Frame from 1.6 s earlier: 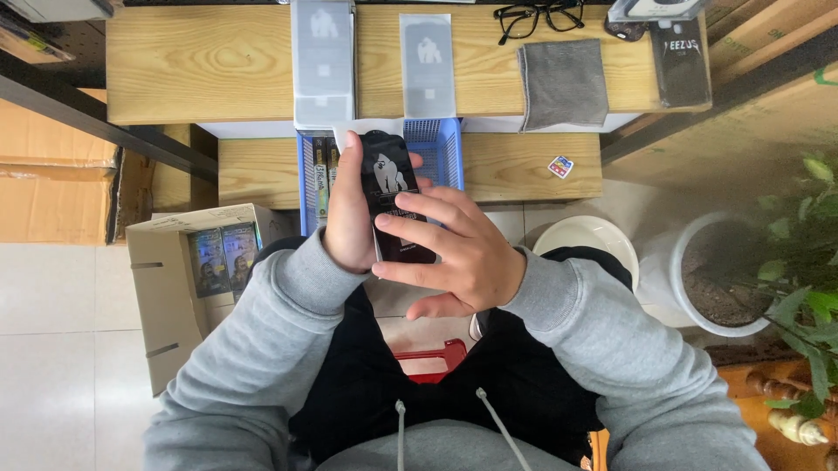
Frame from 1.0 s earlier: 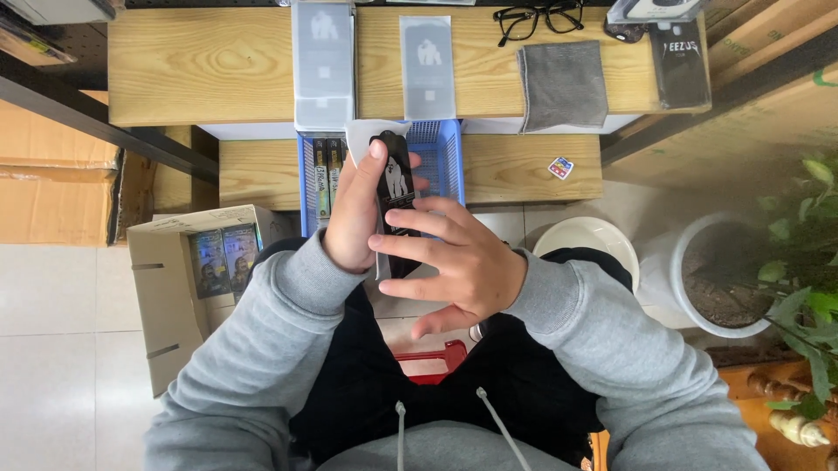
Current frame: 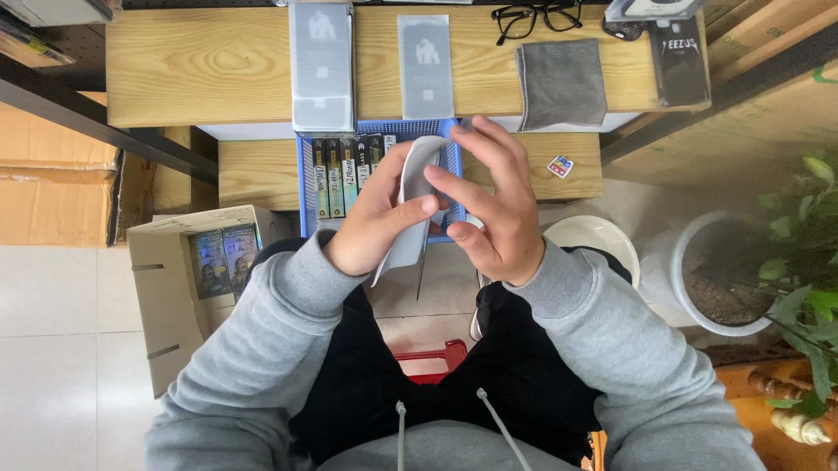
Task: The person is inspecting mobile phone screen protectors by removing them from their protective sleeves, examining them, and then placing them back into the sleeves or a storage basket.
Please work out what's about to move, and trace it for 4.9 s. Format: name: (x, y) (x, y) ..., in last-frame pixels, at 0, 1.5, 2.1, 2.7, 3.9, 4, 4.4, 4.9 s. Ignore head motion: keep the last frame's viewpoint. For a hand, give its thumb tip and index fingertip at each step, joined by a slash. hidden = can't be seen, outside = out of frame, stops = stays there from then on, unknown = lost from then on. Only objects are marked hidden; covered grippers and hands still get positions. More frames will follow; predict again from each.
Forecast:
black glass screen protector: (427, 222) (499, 177) (495, 196) (490, 191) (461, 203) (460, 202) (452, 197) (441, 215)
translucent white sleeve: (410, 212) (390, 174) (393, 173) (393, 172) (402, 183) (404, 185) (404, 203) (408, 196)
left hand: (435, 201)/(439, 149) (410, 142)/(444, 139) (387, 153)/(396, 166) (393, 155)/(396, 160) (401, 144)/(394, 146) (402, 147)/(395, 146) (412, 153)/(410, 173) (420, 177)/(415, 199)
right hand: (454, 231)/(430, 168) (561, 130)/(468, 143) (554, 148)/(456, 153) (538, 131)/(452, 153) (421, 239)/(469, 146) (416, 233)/(465, 148) (416, 215)/(456, 145) (406, 255)/(425, 172)

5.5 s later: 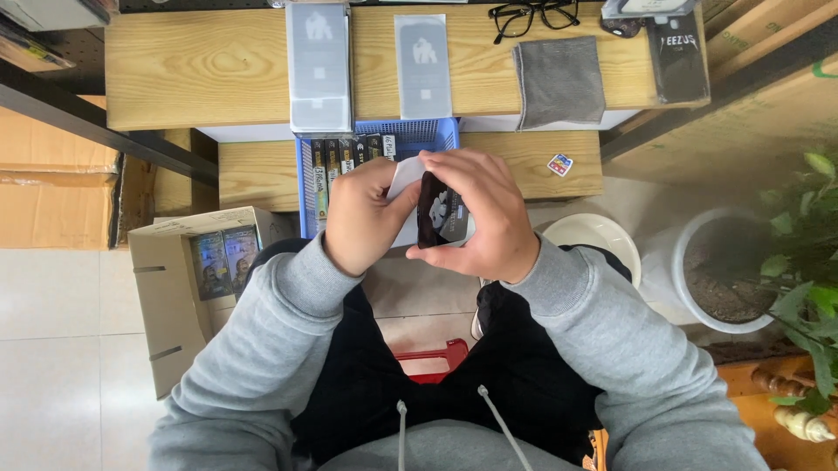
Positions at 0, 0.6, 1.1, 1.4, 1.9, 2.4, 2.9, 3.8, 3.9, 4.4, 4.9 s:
black glass screen protector: (439, 211) (441, 212) (442, 212) (446, 210) (446, 208) (442, 212) (443, 213) (452, 218) (455, 220) (459, 224) (465, 225)
left hand: (413, 179)/(413, 185) (414, 181)/(418, 181) (416, 185)/(418, 182) (417, 190)/(419, 178) (418, 186)/(421, 176) (412, 176)/(417, 183) (418, 188)/(420, 195) (422, 195)/(421, 192) (430, 203)/(430, 183) (441, 214)/(449, 164) (439, 212)/(443, 163)
right hand: (401, 252)/(427, 162) (401, 258)/(424, 170) (405, 257)/(429, 174) (409, 256)/(435, 174) (410, 249)/(437, 173) (411, 251)/(432, 178) (410, 256)/(432, 182) (418, 258)/(435, 184) (421, 259)/(438, 183) (432, 275)/(443, 186) (434, 265)/(449, 177)

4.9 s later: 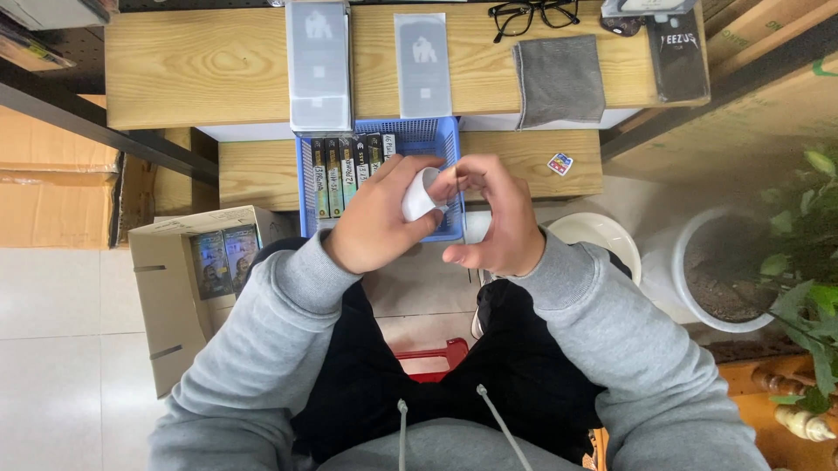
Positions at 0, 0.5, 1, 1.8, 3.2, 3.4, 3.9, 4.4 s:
black glass screen protector: (465, 222) (520, 157) (500, 157) (480, 165) (435, 171) (421, 181) (417, 213) (414, 233)
translucent white sleeve: (420, 196) (432, 213) (428, 209) (429, 205) (414, 188) (411, 206) (412, 227) (414, 233)
left hand: (439, 210)/(443, 161) (441, 227)/(453, 169) (452, 216)/(451, 164) (454, 208)/(449, 157) (422, 181)/(426, 174) (412, 170)/(418, 171) (418, 173)/(427, 184) (426, 174)/(435, 180)
right hand: (434, 263)/(449, 175) (601, 140)/(533, 106) (551, 144)/(526, 110) (504, 156)/(513, 108) (445, 170)/(467, 123) (437, 175)/(458, 129) (437, 184)/(445, 140) (435, 192)/(431, 185)

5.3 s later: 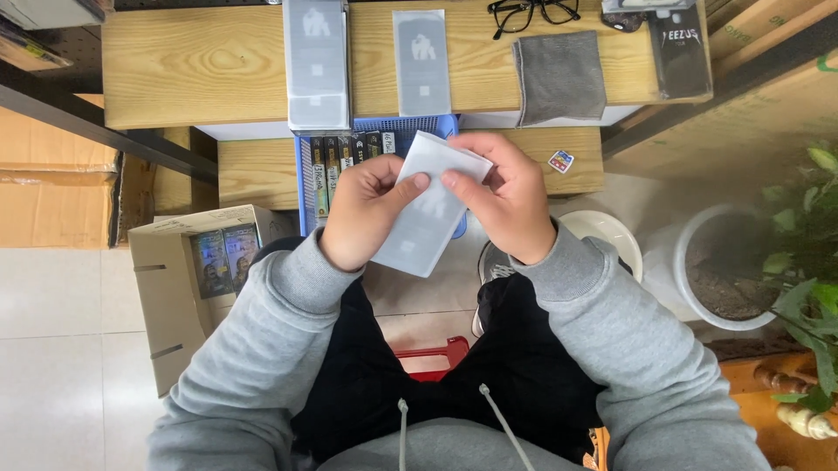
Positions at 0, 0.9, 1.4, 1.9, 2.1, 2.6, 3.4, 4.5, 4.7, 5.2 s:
black glass screen protector: (428, 205) (387, 193) (418, 223) (434, 222) (442, 205) (400, 163) (430, 201) (413, 193) (419, 204) (423, 212)
translucent white sleeve: (428, 204) (387, 193) (418, 223) (434, 219) (442, 203) (400, 157) (430, 198) (413, 189) (419, 200) (423, 210)
left hand: (428, 174)/(425, 185) (334, 135)/(353, 157) (396, 160)/(400, 193) (433, 202)/(455, 204) (429, 197)/(486, 217) (356, 163)/(433, 161) (424, 199)/(434, 156) (371, 165)/(436, 172) (390, 168)/(449, 168) (427, 201)/(446, 165)
right hand: (446, 171)/(451, 140) (404, 255)/(403, 260) (399, 226)/(385, 219) (471, 150)/(484, 191) (491, 133)/(480, 120) (386, 254)/(367, 220) (421, 194)/(435, 126) (393, 252)/(380, 205) (403, 228)/(400, 172) (414, 212)/(419, 144)

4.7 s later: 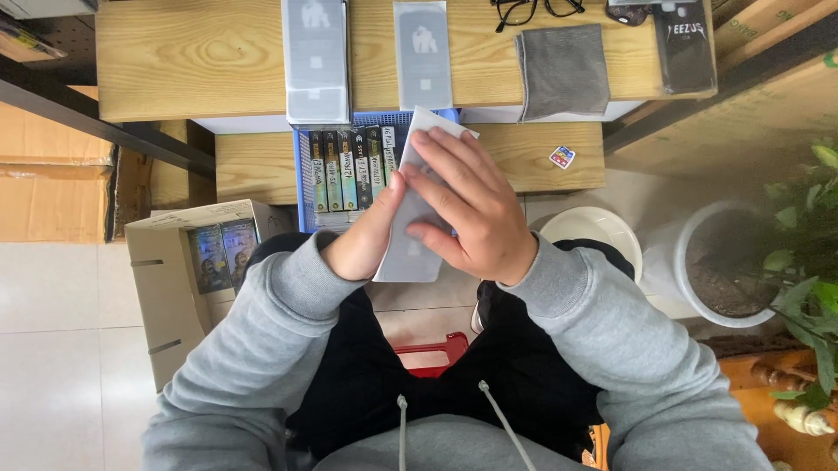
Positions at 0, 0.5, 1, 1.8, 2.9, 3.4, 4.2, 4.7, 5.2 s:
black glass screen protector: (420, 200) (422, 211) (426, 208) (411, 167) (308, 53) (309, 40) (316, 45) stops
translucent white sleeve: (420, 196) (422, 208) (426, 205) (411, 164) (308, 53) (309, 40) (316, 45) stops
black glass screen protector: (423, 56) (423, 56) (423, 56) (423, 56) (423, 56) (423, 56) (423, 56) (446, 55) (445, 52)
translucent white sleeve: (423, 54) (423, 54) (423, 54) (423, 54) (423, 54) (423, 54) (423, 54) (446, 53) (445, 50)
left hand: (392, 163)/(451, 164) (429, 197)/(448, 161) (428, 199)/(438, 152) (387, 134)/(387, 94) (321, 47)/(295, 24) (351, 59)/(308, 26) (425, 127)/(436, 76) (422, 96)/(442, 88) (421, 102)/(430, 83)
right hand: (405, 225)/(402, 168) (415, 209)/(421, 139) (439, 171)/(446, 112) (435, 160)/(458, 90) (416, 236)/(404, 206) (421, 117)/(418, 70) (454, 109)/(457, 72) (450, 114)/(452, 74) (455, 99)/(440, 78)

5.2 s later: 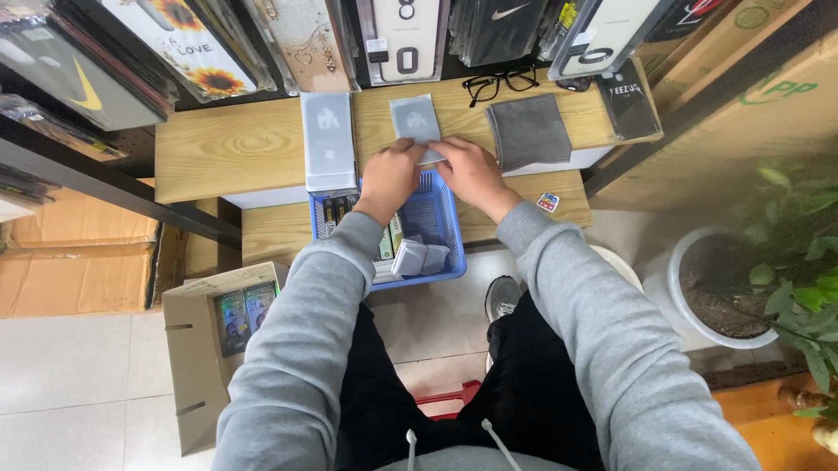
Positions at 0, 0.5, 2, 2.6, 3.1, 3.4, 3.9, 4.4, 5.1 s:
black glass screen protector: (416, 130) (412, 133) (386, 181) (380, 153) hidden (389, 191) (436, 184) (450, 171) (428, 192)
translucent white sleeve: (416, 128) (412, 132) (384, 186) (381, 169) (396, 208) (391, 215) (409, 224) (413, 235) (404, 236)
left hand: (414, 168)/(420, 152) (416, 145)/(407, 126) (378, 138)/(435, 119) (381, 149)/(444, 170) (435, 208)/(462, 206) (430, 209)/(462, 208) (439, 214)/(467, 214) (443, 230)/(475, 233) (425, 191)/(482, 223)
right hand: (441, 162)/(427, 148) (438, 161)/(438, 140) (400, 230)/(411, 233) (409, 214)/(403, 217) (450, 188)/(415, 163) (454, 174)/(434, 172) (474, 138)/(476, 143) (498, 124)/(471, 114) (483, 130)/(440, 139)

